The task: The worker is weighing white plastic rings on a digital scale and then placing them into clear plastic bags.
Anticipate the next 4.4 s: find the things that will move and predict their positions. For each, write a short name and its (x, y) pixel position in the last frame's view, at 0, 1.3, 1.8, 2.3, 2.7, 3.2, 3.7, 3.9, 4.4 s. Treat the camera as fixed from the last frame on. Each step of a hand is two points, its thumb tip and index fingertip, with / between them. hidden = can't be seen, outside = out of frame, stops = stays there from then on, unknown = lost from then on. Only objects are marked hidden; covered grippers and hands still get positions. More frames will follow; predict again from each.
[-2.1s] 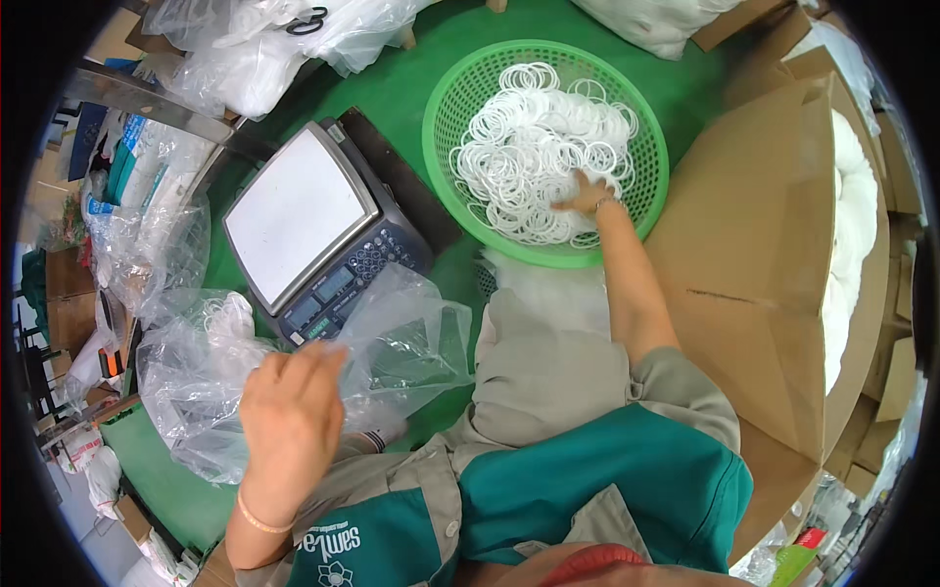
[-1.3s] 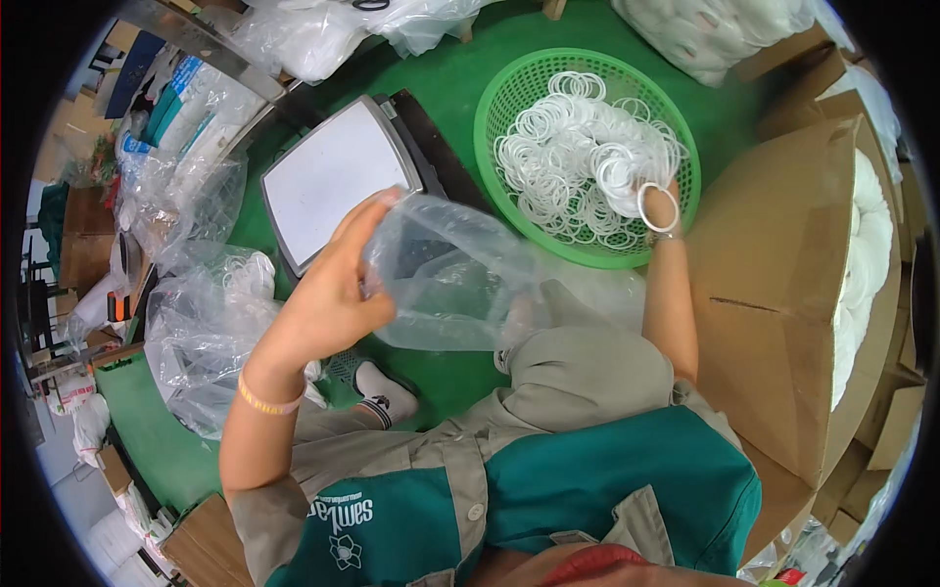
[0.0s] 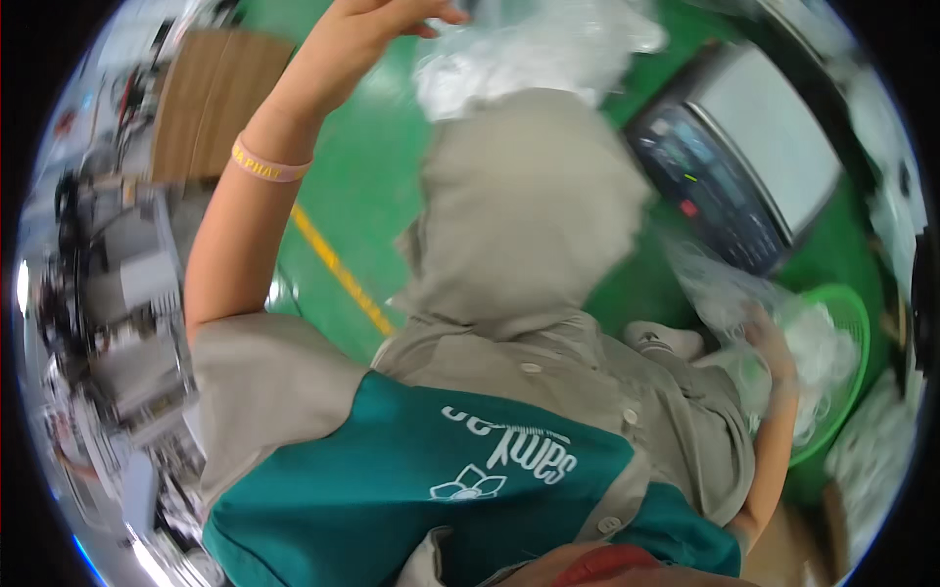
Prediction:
clear plastic bag: (727, 301) (759, 350) (711, 298) (739, 333) (715, 282) (733, 251) (762, 272) (778, 290) (793, 308)
bunch of white rings: hidden hidden (700, 280) (810, 389) (794, 358) (800, 343) (813, 360) (808, 366) hidden
bunch of white rings: hidden hidden hidden hidden (795, 346) (790, 350) (784, 327) (810, 399) (801, 294)
left hand: (431, 25)/(455, 8) (435, 362)/(446, 350) (394, 184)/(410, 165) (706, 372)/(774, 322) (775, 287)/(780, 253) (775, 225)/(796, 242) (811, 260)/(829, 261) (819, 277)/(855, 271) (838, 333)/(875, 297)
right hand: (745, 329)/(745, 303) (769, 342)/(763, 337) (747, 345)/(747, 329) (832, 401)/(830, 393) (782, 332)/(788, 362) (782, 352)/(796, 351) (769, 338)/(790, 341) (809, 398)/(822, 401) (783, 322)/(800, 298)

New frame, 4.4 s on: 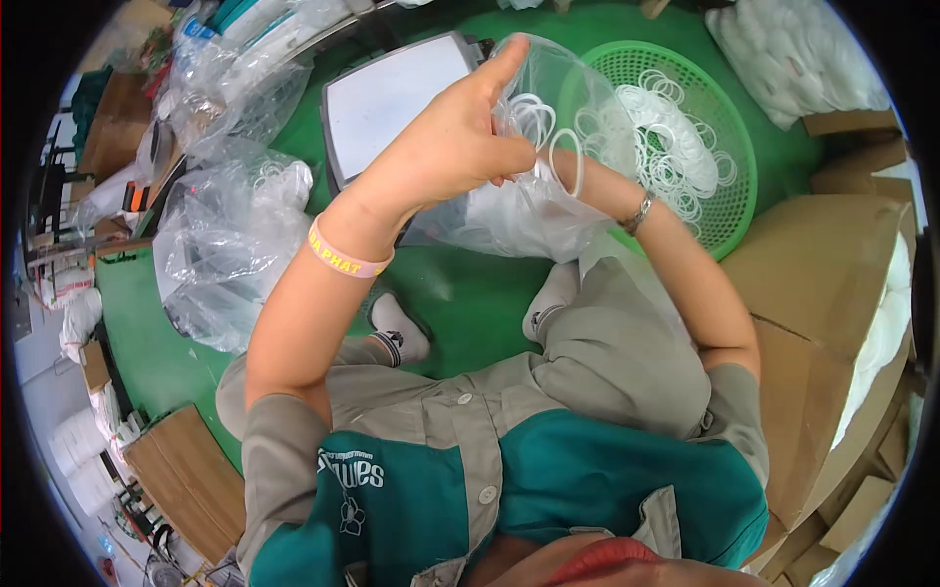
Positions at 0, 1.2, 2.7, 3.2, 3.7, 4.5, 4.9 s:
clear plastic bag: (536, 169) (346, 77) (368, 79) stops
bunch of white rings: (536, 147) (331, 106) (319, 117) (319, 117) hidden hidden hidden
bunch of white rings: hidden hidden (748, 96) (328, 27) hidden hidden hidden
bunch of white rings: hidden hidden hidden hidden hidden (679, 192) (684, 35)
left hand: (516, 154)/(518, 62) (211, 69)/(183, 17) (182, 241)/(157, 204) (210, 266)/(174, 209) (223, 272)/(199, 214) (268, 211)/(271, 169) (237, 245)/(235, 200)
right hand: (544, 188)/(531, 155) outside (743, 95)/(737, 92) (346, 29)/(343, 14) outside (676, 186)/(678, 174) (683, 45)/(683, 26)

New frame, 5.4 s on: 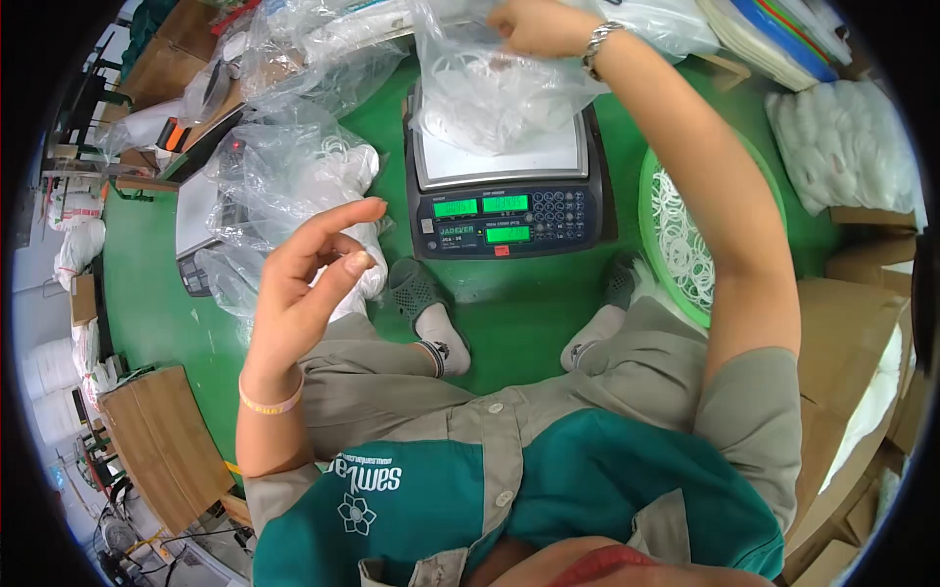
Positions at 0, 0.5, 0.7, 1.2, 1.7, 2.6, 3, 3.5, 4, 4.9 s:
bunch of white rings: hidden (703, 179) (696, 178) (686, 189) (743, 55) hidden hidden hidden hidden hidden
bunch of white rings: hidden hidden hidden hidden hidden (684, 196) (700, 224) (696, 45) (495, 95) hidden
left hand: (363, 257)/(369, 206) (366, 226)/(376, 187) (397, 193)/(407, 167) (415, 186)/(425, 159) (360, 237)/(373, 197) (405, 203)/(417, 172) (401, 204)/(413, 171) (361, 239)/(374, 197) (356, 253)/(369, 207) (366, 253)/(376, 211)
right hand: (503, 59)/(505, 37) (712, 170)/(717, 171) (681, 188)/(707, 164) (686, 196)/(686, 195) (748, 73)/(730, 60) (672, 241)/(674, 198) (698, 221)/(702, 223) (703, 44)/(688, 29) outside (603, 174)/(598, 164)

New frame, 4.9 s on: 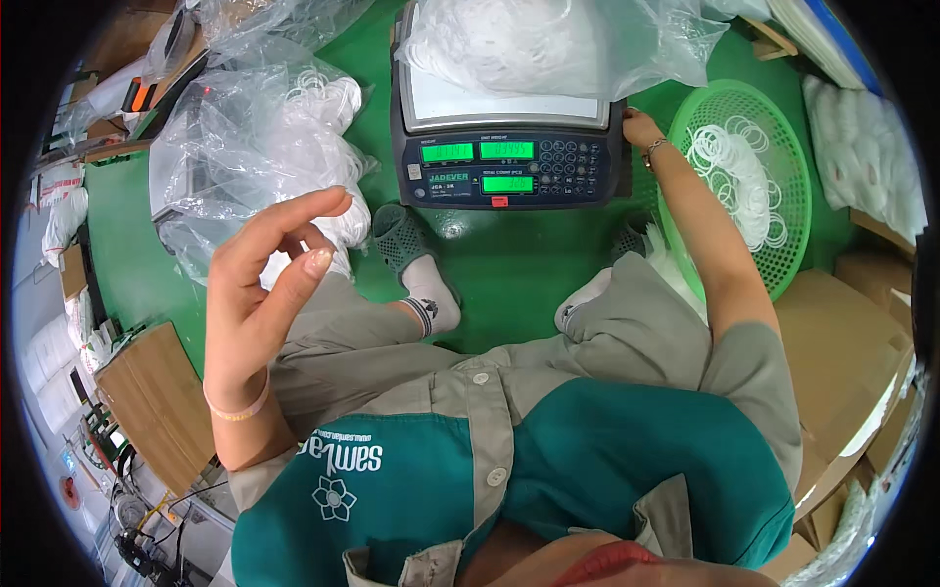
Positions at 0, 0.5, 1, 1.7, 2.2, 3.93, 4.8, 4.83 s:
clear plastic bag: (536, 44) (536, 44) (536, 44) (525, 31) (766, 160) (228, 287) (276, 318) (273, 318)
bunch of white rings: hidden hidden hidden hidden (482, 238) (101, 443) (239, 344) (236, 341)
right hand: (619, 120)/(614, 109) (636, 109)/(634, 106) (536, 13)/outside outside (556, 356)/(545, 257) (211, 378)/(107, 245) (659, 217)/(652, 199) (661, 215)/(655, 196)

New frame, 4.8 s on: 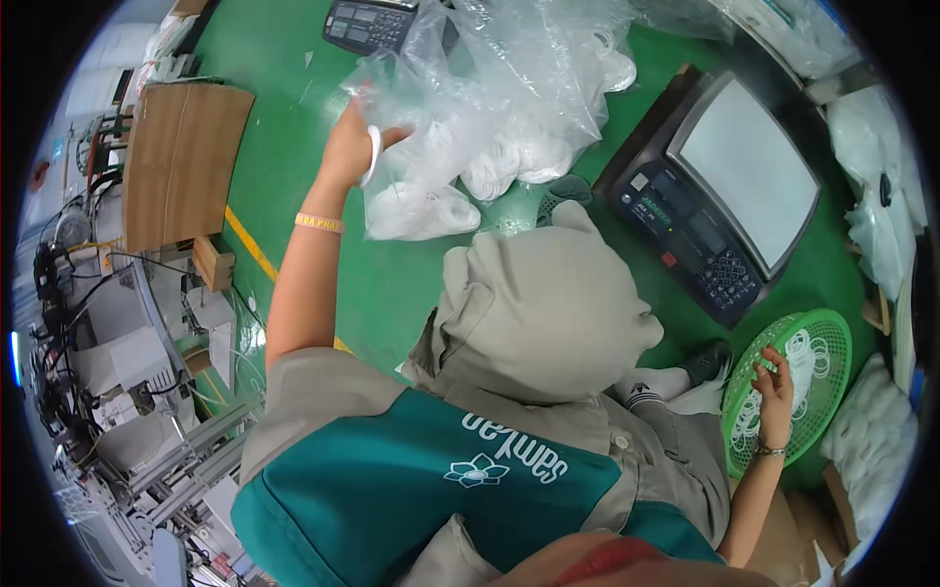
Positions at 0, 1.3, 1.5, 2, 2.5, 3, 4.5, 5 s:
clear plastic bag: (416, 169) (605, 155) (605, 155) hidden hidden hidden hidden hidden
clear plastic bag: hidden (704, 455) (704, 455) (687, 466) (688, 469) (726, 573) (720, 333) (742, 303)
bunch of white rings: (372, 154) (694, 154) (739, 251) (788, 400) (804, 423) stops
bunch of white rings: hidden hidden hidden hidden hidden hidden (796, 395) (796, 361)
left hand: (405, 128)/(380, 87) (642, 105)/(670, 111) (711, 216)/(742, 210) (807, 410)/(832, 375) (772, 345)/(773, 336) (756, 414)/(779, 396) (754, 300)/(776, 313) (748, 277)/(785, 275)
right hand: (760, 369)/(763, 353) (669, 456)/(685, 457) (650, 470)/(663, 485) (650, 491)/(651, 489) (664, 474)/(665, 479) (699, 585)/(704, 580) (755, 387)/(759, 379) (800, 359)/(802, 379)

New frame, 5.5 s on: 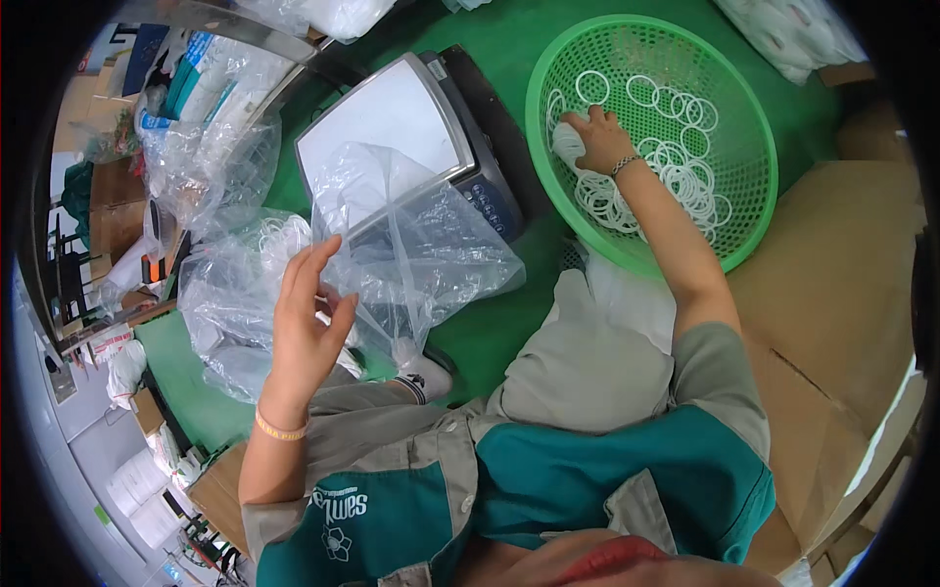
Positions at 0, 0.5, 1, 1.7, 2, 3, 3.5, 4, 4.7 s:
clear plastic bag: (411, 249) (479, 208) (500, 227) (444, 284) (449, 278) (458, 240) (351, 169) (287, 136) (403, 253)
bunch of white rings: (576, 139) (679, 136) (481, 249) (509, 314) (496, 313) (433, 378) hidden hidden hidden
bunch of white rings: hidden (650, 206) (650, 206) (650, 206) (612, 192) (372, 342) hidden hidden hidden
single white ring: hidden hidden hidden hidden hidden hidden hidden (417, 91) (534, 64)
left hand: (345, 299)/(338, 244) (398, 271)/(392, 168) (446, 290)/(439, 159) (356, 355)/(344, 244) (362, 350)/(349, 235) (315, 307)/(302, 194) (72, 334)/(39, 267) (76, 144)/(85, 100) (144, 260)/(182, 224)
right hand: (581, 164)/(566, 119) (683, 122)/(697, 105) (507, 265)/(486, 225) (645, 176)/(684, 146) (614, 211)/(620, 172) (442, 263)/(407, 235) (235, 165)/(225, 175) (570, 3)/(550, 1) (493, 54)/(492, 53)

